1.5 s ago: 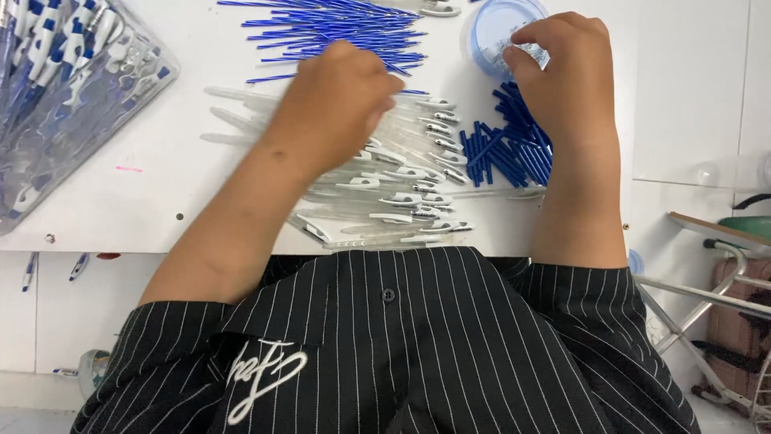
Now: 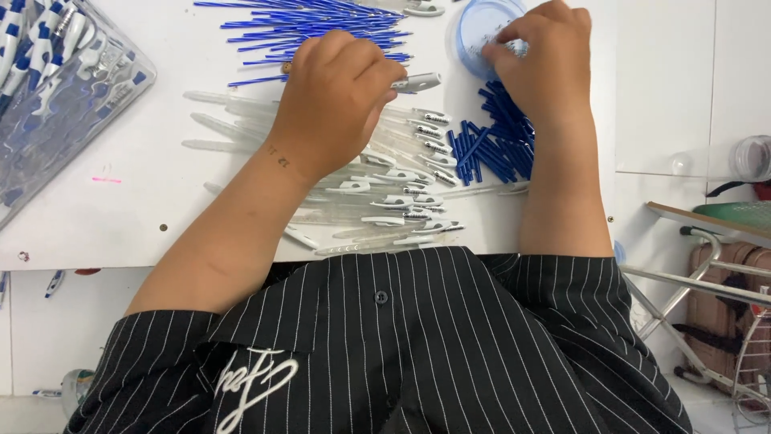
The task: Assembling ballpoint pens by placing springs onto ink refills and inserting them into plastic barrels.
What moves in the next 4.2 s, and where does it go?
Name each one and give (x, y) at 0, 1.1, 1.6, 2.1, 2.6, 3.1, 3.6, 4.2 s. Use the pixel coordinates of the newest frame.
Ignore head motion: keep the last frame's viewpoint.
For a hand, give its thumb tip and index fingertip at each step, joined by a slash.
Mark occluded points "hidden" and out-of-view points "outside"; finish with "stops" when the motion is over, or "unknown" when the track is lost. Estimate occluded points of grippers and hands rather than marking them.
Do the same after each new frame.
clear pen barrel with white clip: (392, 87) (396, 93) (402, 82) (398, 72) (391, 52) (405, 77) (408, 81) (378, 39)
thin blue ink refill: hidden hidden hidden hidden (382, 89) (512, 18) hidden hidden
left hand: (385, 86)/(396, 79) (398, 100)/(404, 88) (398, 91)/(406, 70) (393, 82)/(404, 63) (372, 59)/(390, 39) (397, 86)/(414, 70) (394, 90)/(424, 60) (364, 52)/(381, 34)
right hand: (488, 48)/(496, 41) (503, 21)/(503, 19) (466, 53)/(475, 47) (445, 60)/(441, 41) (404, 76)/(405, 86) (518, 15)/(509, 24) (446, 52)/(450, 44) (418, 57)/(431, 61)

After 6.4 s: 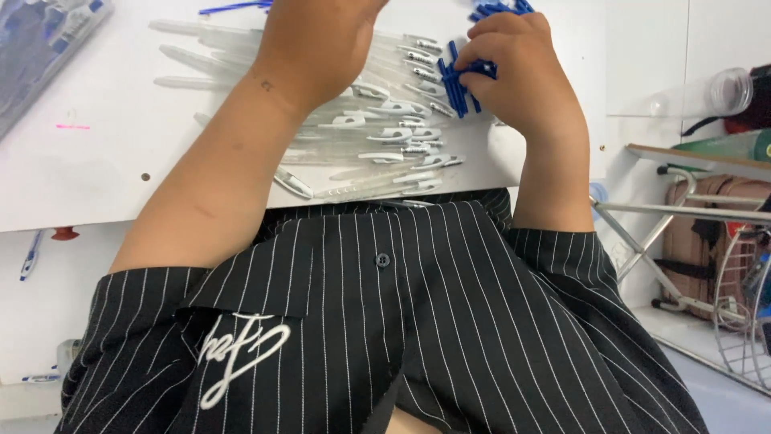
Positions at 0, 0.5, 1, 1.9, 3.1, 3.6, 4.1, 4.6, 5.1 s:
clear pen barrel with white clip: hidden outside (404, 22) (408, 17) hidden hidden hidden hidden hidden
clear pen barrel with white clip: (219, 69) (219, 69) (219, 69) (219, 69) (219, 69) (262, 83) outside outside (342, 2)
dark blue plastic tube: (473, 68) outside (459, 21) (454, 13) hidden hidden hidden hidden hidden
right hand: (473, 76)/(458, 69) outside (467, 18)/(456, 17) outside/(476, 24) (531, 24)/(525, 13) (530, 16)/(523, 8) outside outside outside

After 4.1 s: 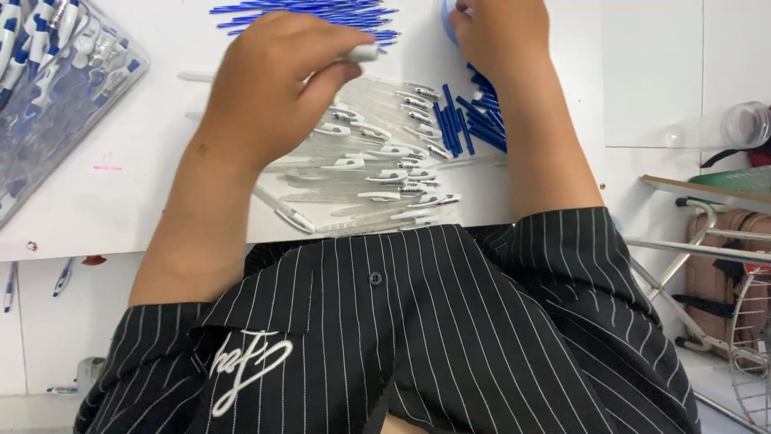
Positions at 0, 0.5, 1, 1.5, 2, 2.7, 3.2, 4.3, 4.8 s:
clear pen barrel with white clip: (337, 58) (339, 48) (348, 53) (352, 61) (348, 58) (321, 33) (304, 11) (345, 42) (339, 30)
left hand: (354, 66)/(369, 45) (374, 54)/(379, 38) (376, 62)/(384, 40) (376, 69)/(386, 52) (380, 66)/(386, 43) (365, 37)/(355, 50) (336, 19)/(333, 29) (373, 53)/(376, 39) (363, 39)/(358, 47)
right hand: (460, 12)/(463, 9) outside outside/(511, 3) unknown

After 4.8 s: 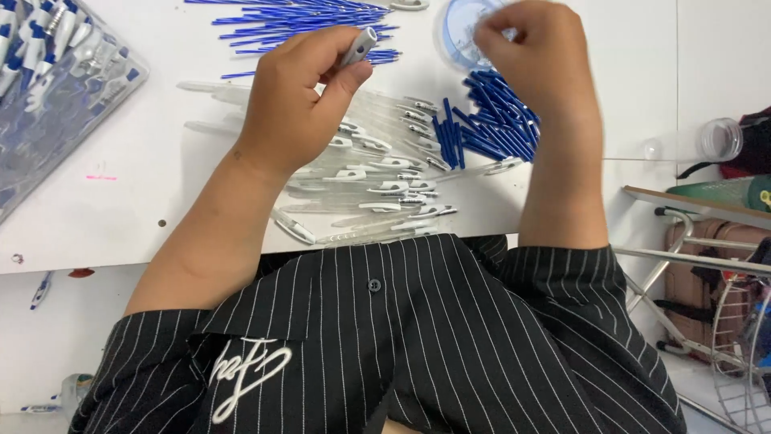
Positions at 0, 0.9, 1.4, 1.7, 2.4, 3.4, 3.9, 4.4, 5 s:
clear pen barrel with white clip: (347, 60) (362, 77) (372, 86) (372, 88) (378, 95) (380, 77) hidden hidden hidden
clear pen barrel with white clip: (388, 99) (388, 99) (388, 99) (388, 99) (388, 99) (388, 99) (388, 99) (401, 83) (377, 59)
dark blue plastic tube: hidden (454, 84) (449, 48) (439, 45) (415, 72) (429, 51) hidden hidden hidden
left hand: (365, 64)/(360, 72) (380, 80)/(370, 88) (389, 94)/(397, 76) (390, 95)/(390, 100) (385, 109)/(378, 119) (366, 91)/(360, 106) unknown
right hand: (485, 34)/(482, 45) (459, 68)/(460, 78) (476, 31)/(478, 18) (461, 33)/(466, 18) (426, 60)/(423, 73) (451, 48)/(433, 52) (559, 43)/(549, 35) (414, 86)/(415, 74) (461, 24)/(459, 28)

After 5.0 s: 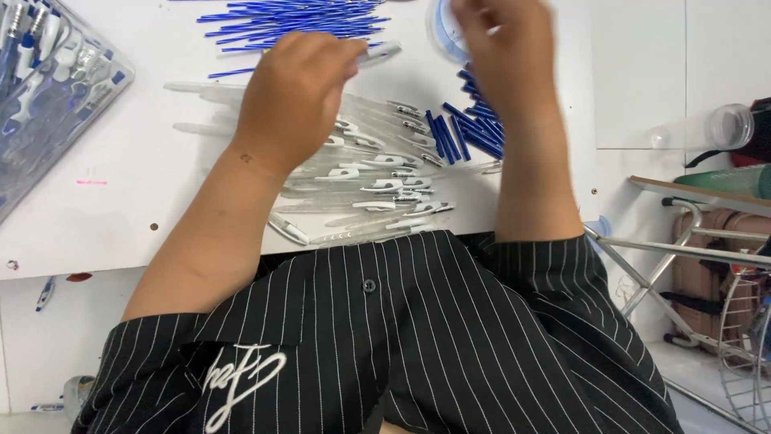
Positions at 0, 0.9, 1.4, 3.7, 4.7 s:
clear pen barrel with white clip: (359, 58) (348, 57) (353, 69) (314, 53) (325, 66)
left hand: (346, 67)/(363, 48) (354, 66)/(361, 49) (363, 76)/(372, 62) (350, 65)/(343, 35) (363, 78)/(360, 51)
right hand: (455, 16)/(453, 20) outside/(512, 27) (429, 46)/(421, 39) outside outside

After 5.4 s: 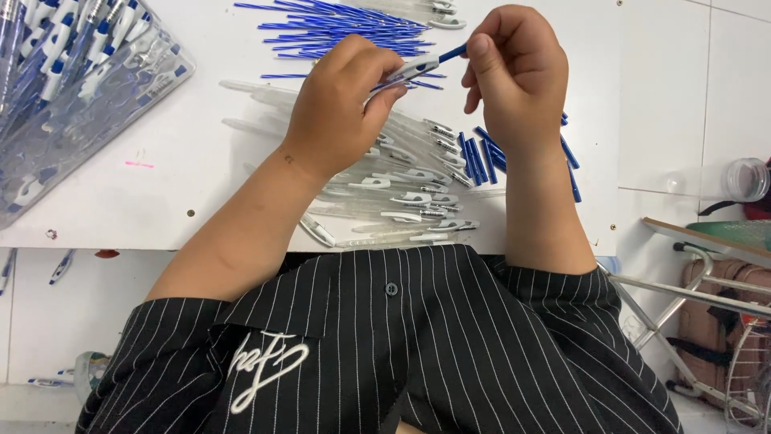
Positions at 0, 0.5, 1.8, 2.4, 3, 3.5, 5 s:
clear pen barrel with white clip: (272, 93) (272, 93) (272, 93) (303, 96) (380, 64) (395, 59) (380, 42)
left hand: (399, 86)/(399, 72) (408, 97)/(406, 80) (262, 61)/(244, 40) (299, 102)/(312, 90) (377, 72)/(384, 51) (385, 69)/(394, 53) (373, 51)/(381, 37)
right hand: (478, 35)/(479, 45) (463, 65)/(453, 60) (544, 63)/(538, 54) (550, 59)/(551, 47) (517, 60)/(518, 61) (538, 27)/(553, 58) (434, 69)/(432, 77)

